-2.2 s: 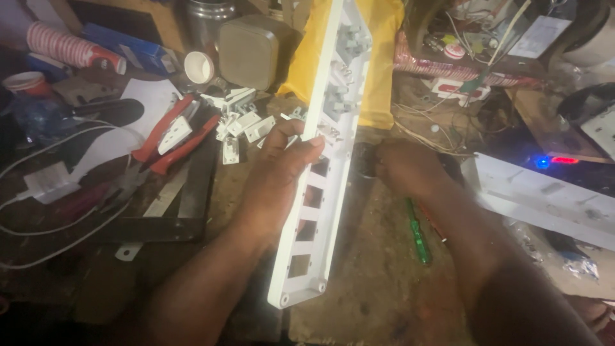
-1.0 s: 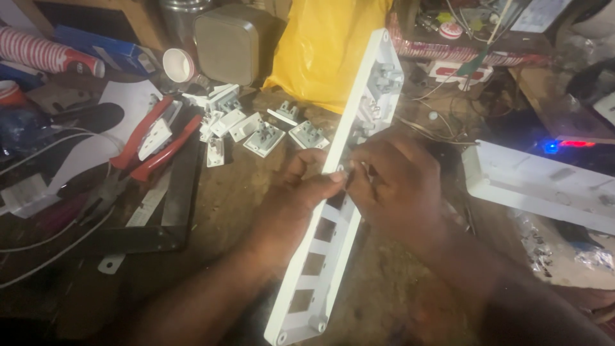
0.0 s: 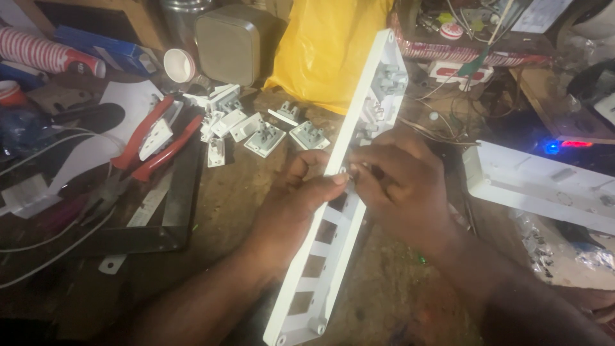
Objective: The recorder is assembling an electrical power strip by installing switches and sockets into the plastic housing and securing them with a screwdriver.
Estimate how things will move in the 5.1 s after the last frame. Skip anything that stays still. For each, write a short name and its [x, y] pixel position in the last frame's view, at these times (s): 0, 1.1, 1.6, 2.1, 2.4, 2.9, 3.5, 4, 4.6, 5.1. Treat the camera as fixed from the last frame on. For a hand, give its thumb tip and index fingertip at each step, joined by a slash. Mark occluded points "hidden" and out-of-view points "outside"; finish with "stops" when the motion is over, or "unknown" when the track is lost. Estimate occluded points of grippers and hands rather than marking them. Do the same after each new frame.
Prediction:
white power strip faceplate: [340, 188] [347, 187] [350, 189] [349, 189] [352, 190] [356, 191] stops
left hand: [339, 180]/[337, 167] [345, 184]/[344, 171] [344, 185]/[344, 170] [344, 185]/[344, 168] [344, 189]/[344, 171] [346, 190]/[348, 172] [347, 197]/[350, 174] [347, 198]/[351, 174] stops
right hand: [359, 170]/[357, 153] [360, 177]/[365, 154] [354, 185]/[364, 156] [361, 187]/[364, 153] [357, 192]/[361, 153] [362, 186]/[366, 149] [358, 189]/[369, 162] [358, 192]/[370, 172] [358, 192]/[370, 176] [362, 196]/[374, 175]

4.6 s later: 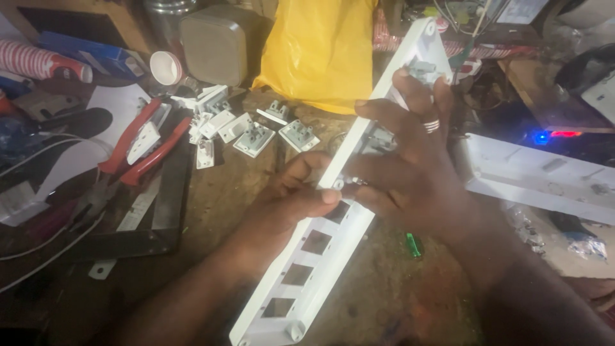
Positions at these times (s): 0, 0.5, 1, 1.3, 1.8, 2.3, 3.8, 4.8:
white power strip faceplate: [347, 182] [347, 185] [344, 187] [309, 163] [282, 130] [268, 142] [309, 168] [313, 177]
green tester screwdriver: [412, 242] [412, 242] [412, 242] [412, 242] hidden hidden [389, 138] [377, 150]
left hand: [334, 195]/[340, 172] [333, 196]/[340, 173] [331, 200]/[336, 175] [310, 173]/[295, 143] [307, 168]/[246, 115] [249, 143]/[268, 112] [282, 167]/[303, 134] [292, 176]/[312, 166]
right hand: [348, 187]/[358, 170] [352, 191]/[362, 169] [353, 191]/[365, 167] [371, 163]/[386, 136] [318, 226]/[310, 172] [347, 199]/[304, 157] [356, 177]/[357, 149] [346, 184]/[342, 163]

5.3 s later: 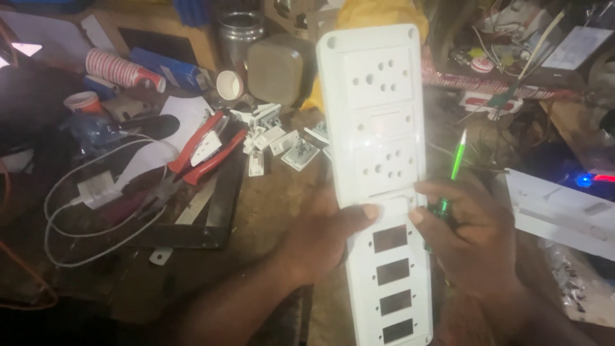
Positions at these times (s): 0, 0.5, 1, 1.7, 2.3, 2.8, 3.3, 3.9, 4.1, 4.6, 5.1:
white power strip faceplate: [382, 200] [396, 204] [398, 203] [404, 195] [407, 193] [392, 170] [394, 171] [393, 169] [385, 167] [378, 168] [376, 164]
green tester screwdriver: [453, 178] [467, 192] [468, 187] [479, 181] [480, 183] [509, 167] [431, 212] [423, 208] [419, 211] stops
left hand: [370, 211]/[386, 177] [385, 218]/[396, 191] [380, 210]/[391, 170] [381, 205]/[398, 193] [386, 206]/[401, 185] [381, 195]/[390, 174] [383, 200]/[385, 174] [384, 202]/[388, 173] [380, 206]/[377, 179] [375, 211]/[375, 170] [377, 212]/[375, 184]
right hand: [416, 216]/[417, 190] [401, 230]/[428, 199] [406, 222]/[431, 191] [413, 212]/[439, 184] [408, 212]/[440, 186] [492, 244]/[511, 175] [458, 244]/[458, 211] [476, 249]/[461, 216] [484, 257]/[443, 227] [453, 249]/[450, 209] [477, 264]/[461, 233]

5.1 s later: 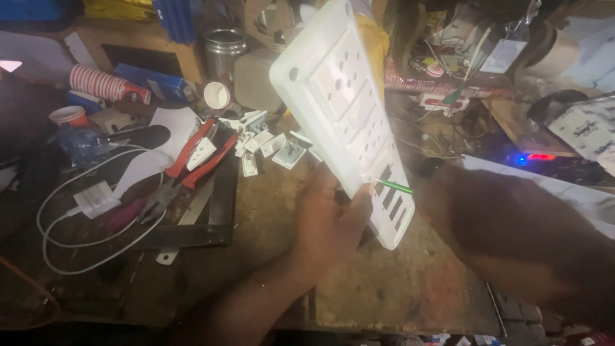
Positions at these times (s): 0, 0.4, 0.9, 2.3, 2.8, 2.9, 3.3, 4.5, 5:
white power strip faceplate: [363, 149] [367, 153] [360, 149] [369, 151] [374, 144] [373, 148] [394, 192] [383, 198] [386, 199]
green tester screwdriver: [398, 187] [403, 190] [399, 192] [397, 194] [426, 192] [455, 174] [470, 173] [466, 233] [461, 188]
left hand: [367, 189]/[363, 166] [371, 189]/[369, 169] [366, 189]/[369, 170] [373, 193]/[379, 176] [374, 189]/[375, 167] [372, 186]/[372, 162] [370, 191]/[375, 162] [388, 215]/[395, 192] [391, 217]/[396, 190]
right hand: [449, 224]/[434, 202] [449, 221]/[419, 202] [437, 232]/[427, 217] [435, 223]/[428, 211] [452, 207]/[442, 192] [472, 212]/[464, 191] [433, 214]/[443, 175] [467, 250]/[461, 238] [451, 229]/[446, 207]

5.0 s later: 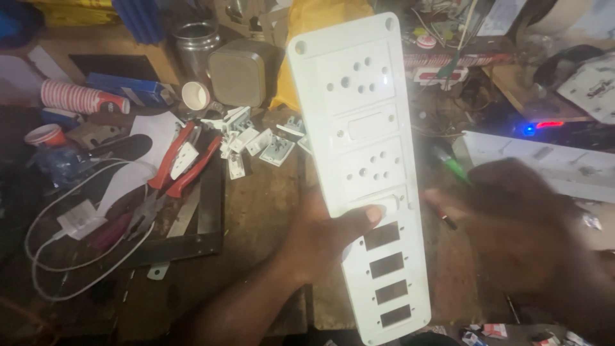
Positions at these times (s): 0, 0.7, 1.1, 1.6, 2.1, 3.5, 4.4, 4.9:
white power strip faceplate: [371, 192] [378, 200] [378, 202] [376, 200] [372, 195] [352, 181] [350, 179] [352, 172]
green tester screwdriver: [457, 170] [436, 182] [435, 184] [433, 185] [469, 214] [435, 194] [413, 185] [414, 190]
left hand: [376, 213]/[383, 180] [382, 223]/[391, 189] [386, 226]/[394, 195] [388, 227]/[391, 197] [381, 212]/[382, 181] [372, 207]/[377, 184] [369, 209]/[367, 178] [372, 212]/[365, 178]
right hand: [449, 217]/[442, 193] [415, 221]/[421, 198] [411, 227]/[419, 205] [407, 226]/[415, 202] [470, 231]/[457, 194] [499, 232]/[459, 201] [488, 245]/[457, 199] [468, 237]/[456, 209]

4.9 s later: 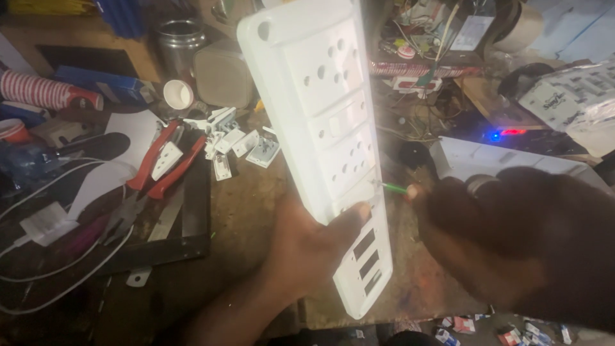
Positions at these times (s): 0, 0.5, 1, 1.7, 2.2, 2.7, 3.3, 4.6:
white power strip faceplate: [341, 173] [346, 177] [345, 174] [347, 176] [339, 173] [337, 175] [313, 163] [303, 158]
green tester screwdriver: [398, 189] [409, 195] [424, 198] [412, 192] [398, 190] [395, 186] [423, 174] hidden
left hand: [361, 211]/[353, 179] [365, 214]/[362, 185] [361, 207]/[363, 188] [363, 207]/[366, 195] [361, 210]/[357, 182] [358, 207]/[359, 186] [320, 172]/[321, 148] [256, 128]/[274, 123]
right hand: [448, 233]/[436, 207] [449, 222]/[446, 215] [448, 226]/[443, 195] [460, 232]/[435, 214] [445, 233]/[423, 206] [434, 209]/[427, 204] [438, 193]/[427, 175] [346, 127]/[340, 126]

